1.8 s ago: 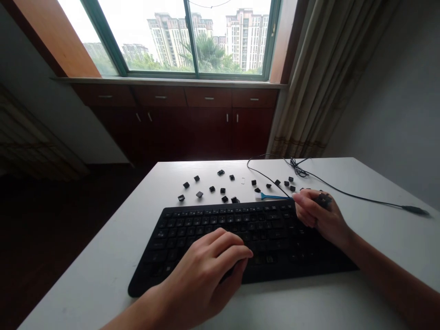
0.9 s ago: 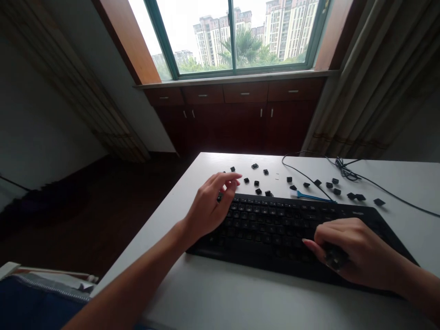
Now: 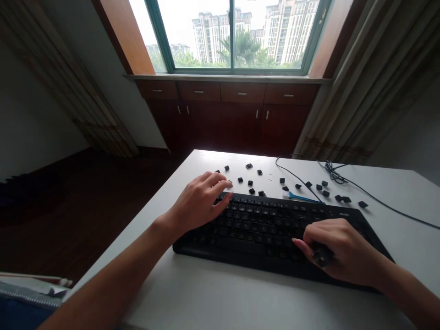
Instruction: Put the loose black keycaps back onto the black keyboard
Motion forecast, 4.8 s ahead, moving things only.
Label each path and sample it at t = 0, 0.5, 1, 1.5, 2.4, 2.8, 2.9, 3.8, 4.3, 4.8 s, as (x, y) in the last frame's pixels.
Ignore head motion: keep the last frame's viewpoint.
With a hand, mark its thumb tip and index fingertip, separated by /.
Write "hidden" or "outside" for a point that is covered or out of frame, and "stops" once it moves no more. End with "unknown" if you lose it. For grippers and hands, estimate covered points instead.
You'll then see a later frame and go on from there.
dark handheld keycap tool: (322, 256) (321, 257) (319, 256) (303, 188) (291, 219) (288, 254) (285, 255) (247, 256) (248, 255) (250, 253)
left hand: (229, 195)/(233, 189) (219, 250)/(227, 223) (227, 264)/(234, 233) (228, 263)/(232, 235) (229, 268)/(226, 231) (229, 267)/(226, 231) (229, 267)/(226, 229) (216, 264)/(217, 229) stops
right hand: (302, 246)/(317, 255) (300, 248)/(317, 256) (300, 247)/(320, 254) (299, 190)/(293, 181) (271, 221)/(268, 210) (261, 254)/(262, 240) (262, 251)/(258, 241) (241, 245)/(229, 237) (260, 245)/(230, 238) (259, 248)/(230, 240)

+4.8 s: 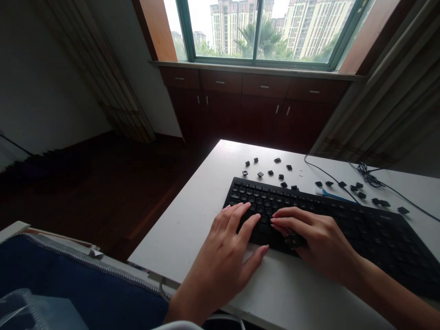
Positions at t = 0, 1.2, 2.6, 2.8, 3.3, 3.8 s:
dark handheld keycap tool: (294, 240) (289, 204) (251, 295) (242, 299) (242, 303) (241, 303)
left hand: (261, 246)/(261, 216) (259, 243)/(254, 209) (251, 171)/(245, 169) (252, 172)/(246, 172) (254, 166)/(249, 166) (258, 171)/(251, 171)
right hand: (302, 237)/(274, 226) (262, 193)/(280, 220) (235, 283)/(254, 280) (230, 295)/(242, 284) (236, 293)/(240, 282) (236, 294)/(243, 283)

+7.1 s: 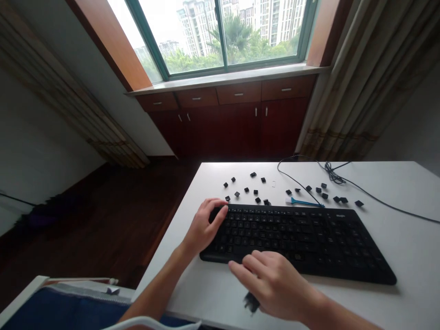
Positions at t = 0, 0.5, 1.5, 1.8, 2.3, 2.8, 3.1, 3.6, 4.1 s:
dark handheld keycap tool: (252, 301) (263, 275) (266, 273) (266, 274) (261, 265) (266, 273) (276, 294) (272, 304) (280, 312)
left hand: (225, 210)/(228, 205) (234, 257)/(236, 234) (231, 252)/(234, 235) (231, 253)/(234, 236) (231, 254)/(234, 237) (231, 252)/(234, 236) (231, 251)/(235, 236) (231, 252)/(235, 236) (231, 248)/(236, 232)
right hand: (248, 274)/(234, 266) (258, 259)/(252, 242) (260, 256)/(256, 244) (260, 257)/(255, 244) (254, 252)/(253, 237) (258, 256)/(257, 246) (265, 270)/(263, 269) (262, 279)/(266, 292) (269, 282)/(272, 294)

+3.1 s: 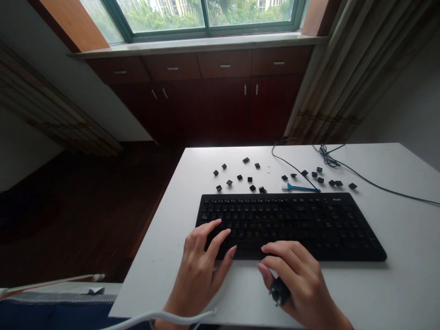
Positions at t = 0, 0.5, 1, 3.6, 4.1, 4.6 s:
dark handheld keycap tool: (279, 291) (274, 299) (284, 307) hidden hidden (327, 282)
left hand: (226, 247)/(230, 231) (226, 248)/(230, 231) (226, 245)/(231, 228) (224, 168)/(223, 163) (216, 191)/(217, 183) (216, 190)/(216, 186)
right hand: (265, 265)/(264, 266) (262, 274)/(267, 286) (270, 278)/(273, 288) unknown

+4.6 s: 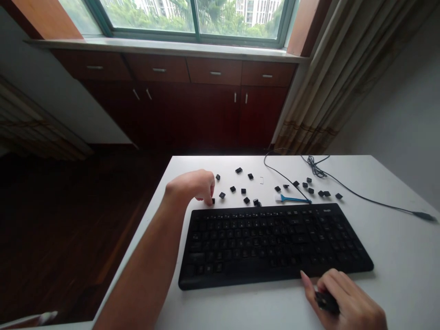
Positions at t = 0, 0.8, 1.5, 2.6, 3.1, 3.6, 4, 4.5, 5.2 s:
dark handheld keycap tool: (327, 302) (341, 298) (341, 214) (303, 163) (273, 179) (265, 192) (265, 192) (261, 192) (267, 185)
black keycap: (256, 202) (256, 202) (256, 202) (256, 202) (256, 202) (256, 201) (255, 200) (255, 199) (259, 193)
left hand: (210, 205)/(209, 200) (214, 203)/(212, 199) (212, 196)/(215, 198) (270, 189)/(272, 187) (249, 194)/(251, 192) (248, 203)/(251, 203) (246, 201)/(250, 202) (243, 200)/(246, 202) (245, 198)/(251, 202)
right hand: (306, 281)/(324, 298) (318, 277)/(337, 296) (318, 209)/(344, 225) (294, 148)/(289, 153) (261, 186)/(265, 186) (259, 203)/(262, 202) (259, 201)/(265, 201) (256, 203)/(257, 197) (261, 189)/(266, 192)

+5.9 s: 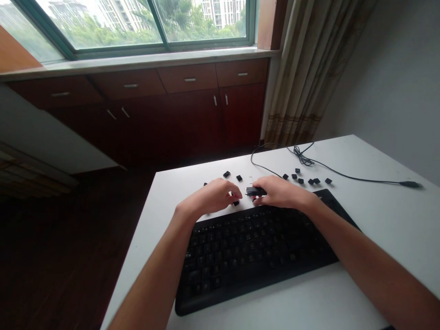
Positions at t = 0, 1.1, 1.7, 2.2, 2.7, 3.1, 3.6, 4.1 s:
dark handheld keycap tool: (256, 191) (262, 188) (261, 180) (261, 178) (261, 187) (262, 182) (251, 207) (229, 233)
black keycap: (236, 203) (237, 203) (241, 196) (245, 189) (251, 196) (249, 196) (229, 228) (209, 239)
left hand: (237, 198)/(242, 202) (235, 200)/(244, 202) (241, 194)/(250, 191) (244, 191)/(249, 188) (240, 186)/(242, 180) (243, 209)/(245, 195) (230, 235)/(229, 223) (210, 249)/(207, 240)
right hand: (255, 204)/(258, 200) (260, 198)/(266, 198) (250, 194)/(251, 190) (248, 195)/(254, 190) (255, 199)/(262, 197) (255, 201)/(252, 197) (239, 232)/(231, 225) (211, 252)/(208, 235)

